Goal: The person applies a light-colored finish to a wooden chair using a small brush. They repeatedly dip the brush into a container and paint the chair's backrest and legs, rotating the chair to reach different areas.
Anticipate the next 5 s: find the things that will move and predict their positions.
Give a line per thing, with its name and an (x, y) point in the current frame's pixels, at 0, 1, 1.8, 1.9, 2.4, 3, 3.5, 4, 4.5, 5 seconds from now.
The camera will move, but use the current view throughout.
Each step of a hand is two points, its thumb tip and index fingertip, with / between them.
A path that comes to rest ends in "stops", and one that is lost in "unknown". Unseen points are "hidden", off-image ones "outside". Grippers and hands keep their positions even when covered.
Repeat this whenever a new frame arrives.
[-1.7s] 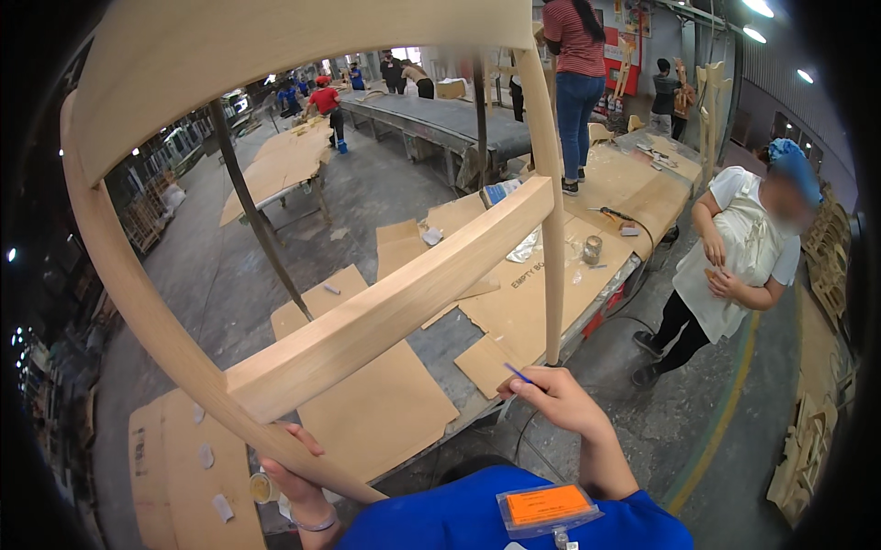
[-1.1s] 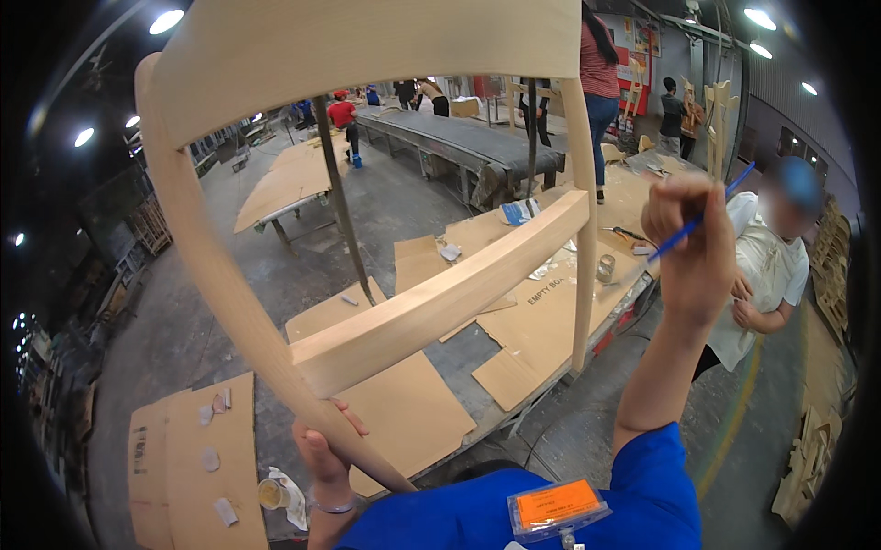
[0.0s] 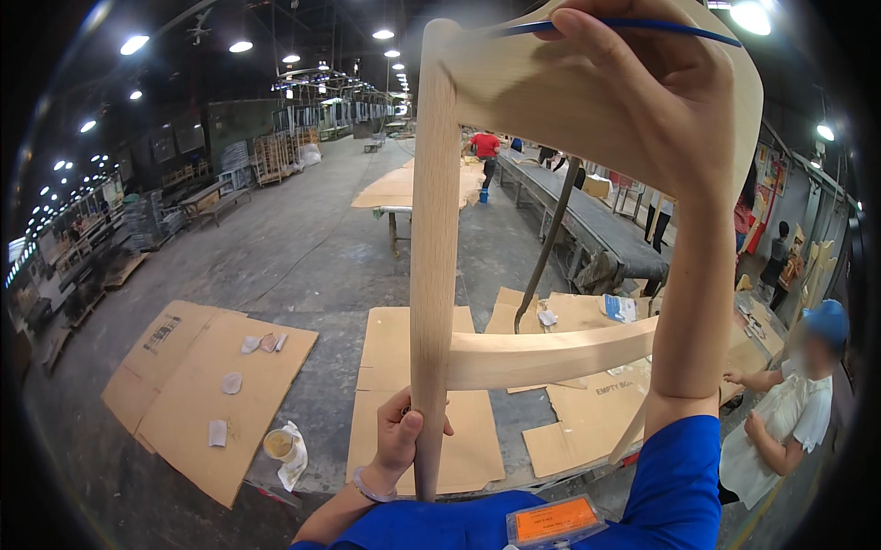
wooden chair back frame: (557, 356) (551, 355) (541, 354) (540, 354) (534, 352) (521, 354) (510, 356) (493, 361) (467, 331) (514, 306)
small blue paintbrush: (606, 23) (571, 25) (536, 25) (532, 24) (523, 20) (494, 12) (465, 10) (652, 121) (753, 258) (608, 440)
left hand: (412, 418)/(442, 399) (406, 421)/(437, 401) (401, 422)/(432, 400) stops
right hand: (562, 22)/(565, 19) (526, 26)/(533, 23) (503, 30)/(511, 25) (499, 29)/(503, 24) (491, 26)/(495, 24) (467, 18)/(471, 18) (429, 20)/(437, 16) outside (752, 241)/(715, 229) (619, 437)/(602, 431)

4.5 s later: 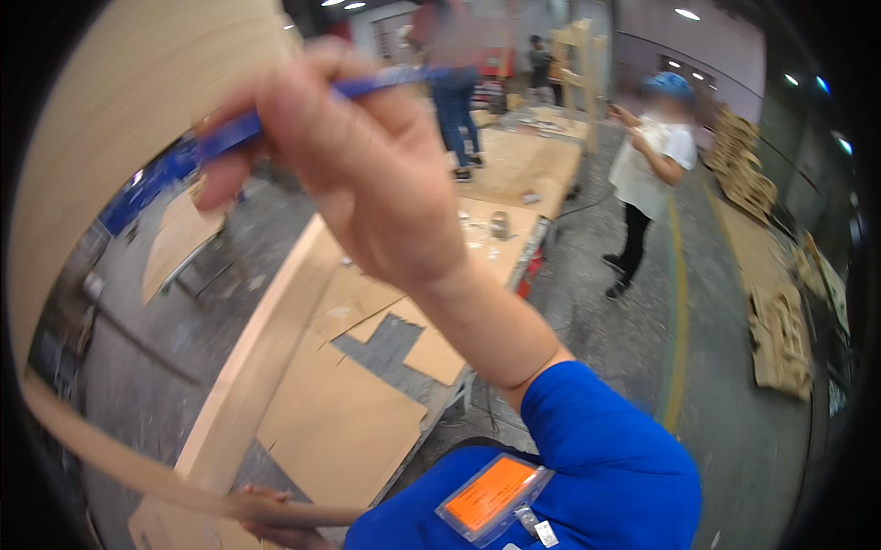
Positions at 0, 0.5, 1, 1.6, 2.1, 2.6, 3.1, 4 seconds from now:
wooden chair back frame: (262, 351) (278, 295) (284, 273) (260, 273) (232, 304) (216, 374) (235, 503) (201, 514)
small blue paintbrush: (324, 94) (450, 337) (527, 328) (540, 331) (516, 352) (487, 386) hidden hidden
left hand: (238, 524)/(241, 484) (243, 487)/(252, 459) (271, 463)/(280, 436) (276, 470)/(279, 444) (260, 496)/(257, 467) outside/(248, 543) outside outside
right hand: (284, 82)/(227, 129) (456, 327)/(438, 333) (540, 317)/(531, 323) (549, 321)/(542, 328) (520, 343)/(514, 350) (496, 376)/(489, 380) unknown

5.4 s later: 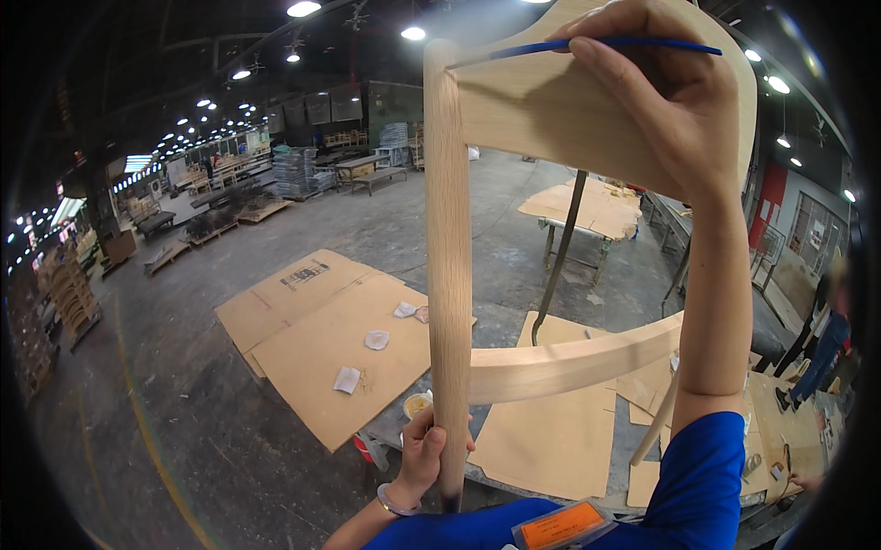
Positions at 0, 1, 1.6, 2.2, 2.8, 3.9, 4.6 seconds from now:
wooden chair back frame: (578, 363) (570, 361) (565, 363) (554, 363) (544, 362) (526, 356) (514, 354)
small blue paintbrush: (581, 43) (556, 40) (542, 35) (521, 28) (504, 22) (463, 26) (427, 38)
left hand: (433, 435)/(461, 413) (428, 437)/(457, 415) (420, 440)/(450, 417) (409, 443)/(442, 421) (404, 448)/(436, 423) (390, 443)/(425, 427) (382, 442)/(418, 425)
right hand: (582, 49)/(584, 39) (554, 48)/(559, 38) (538, 43)/(544, 34) (525, 40)/(527, 27) (502, 28)/(508, 21) (461, 30)/(466, 25) (423, 47)/(428, 35)

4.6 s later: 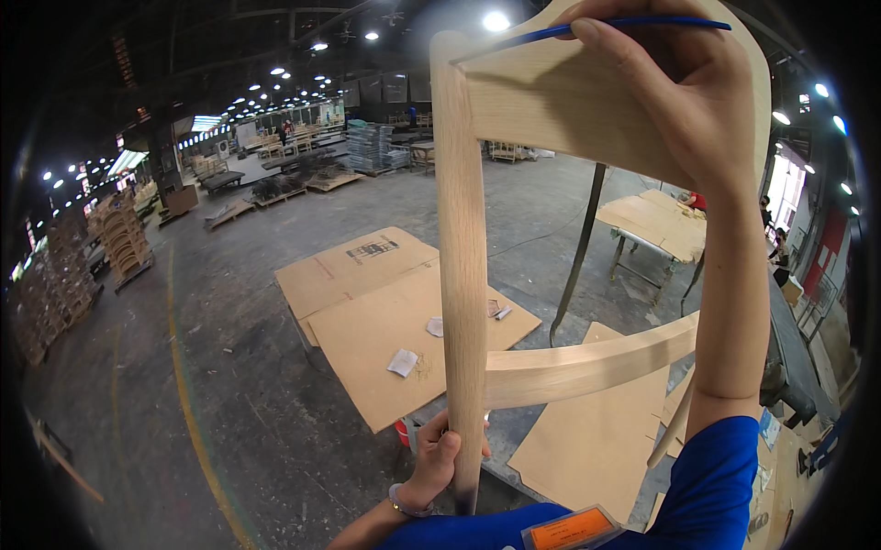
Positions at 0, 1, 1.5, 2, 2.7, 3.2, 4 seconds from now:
wooden chair back frame: (595, 366) (583, 349) (578, 348) (556, 339) (487, 327) (491, 343) (462, 296)
small blue paintbrush: (592, 25) (561, 10) (555, 5) (552, 371) (532, 444) (511, 442) (483, 439)
left hand: (447, 436)/(482, 422) (437, 424)/(473, 403) (431, 424)/(468, 410) (387, 431)/(427, 409) (304, 428)/(356, 404) (312, 427)/(358, 411) (298, 418)/(338, 404)
right hand: (588, 34)/(593, 22) (555, 14)/(561, 11) outside unknown

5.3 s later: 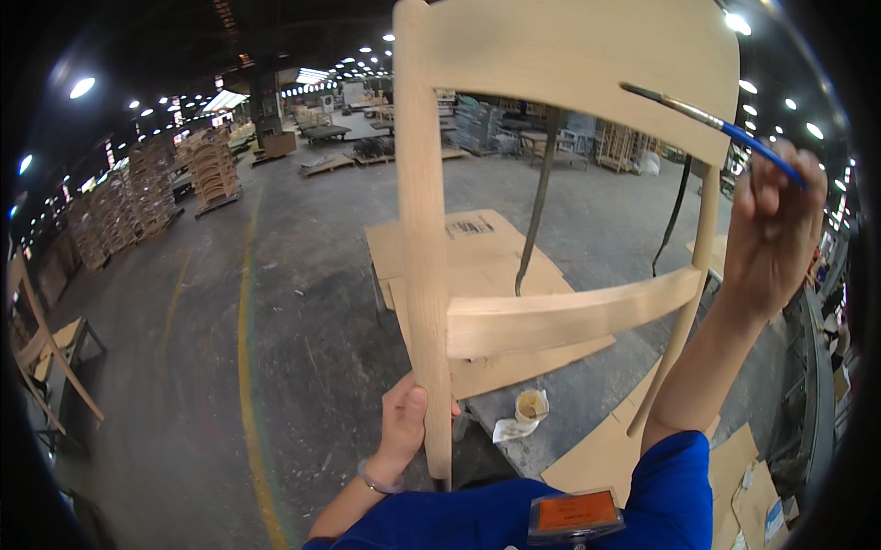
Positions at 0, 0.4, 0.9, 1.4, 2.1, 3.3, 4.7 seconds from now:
wooden chair back frame: (575, 318) (559, 315) (544, 308) (539, 304) (531, 301) (513, 294) (493, 287)
small blue paintbrush: (723, 128) outside outside outside (497, 0) (472, 28) (455, 52)
left hand: (413, 388)/(449, 378) (407, 386)/(442, 380) (404, 388)/(437, 379) (404, 388)/(436, 378) (402, 387)/(432, 378) (398, 380)/(427, 374) (396, 379)/(422, 371)
right hand: (815, 213)/(794, 148) outside outside outside outside (482, 26)/(476, 24) (469, 49)/(465, 47)

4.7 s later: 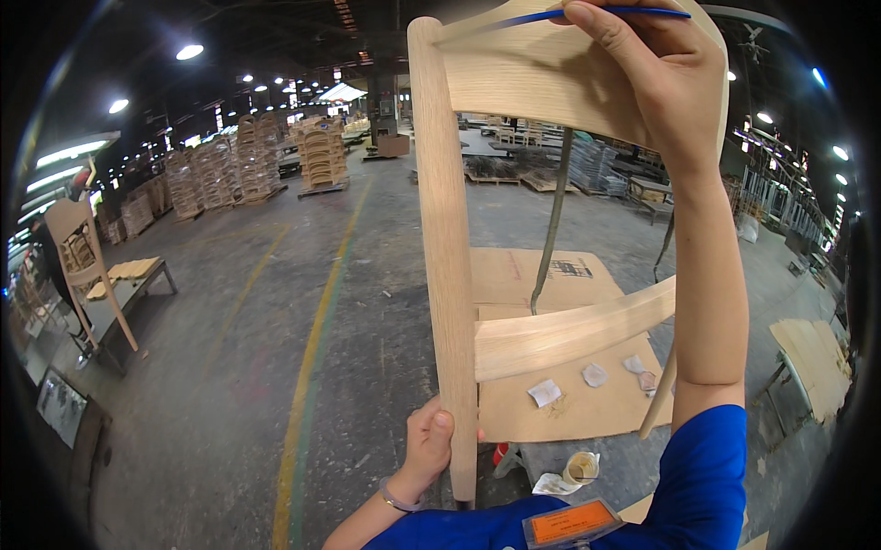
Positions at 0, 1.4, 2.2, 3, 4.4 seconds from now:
wooden chair back frame: (581, 331) (560, 322) (517, 290) (498, 258) (446, 262)
small blue paintbrush: (562, 14) (528, 26) (632, 132) (669, 367) (461, 227)
left hand: (438, 411)/(473, 407) (430, 407)/(463, 404) (404, 358)/(436, 359) (379, 314)/(402, 321) (342, 167)/(354, 159)
right hand: (578, 11)/(573, 11) (537, 21)/(534, 15) (723, 195)/(690, 155) (685, 369)/(677, 363) (455, 233)/(451, 222)

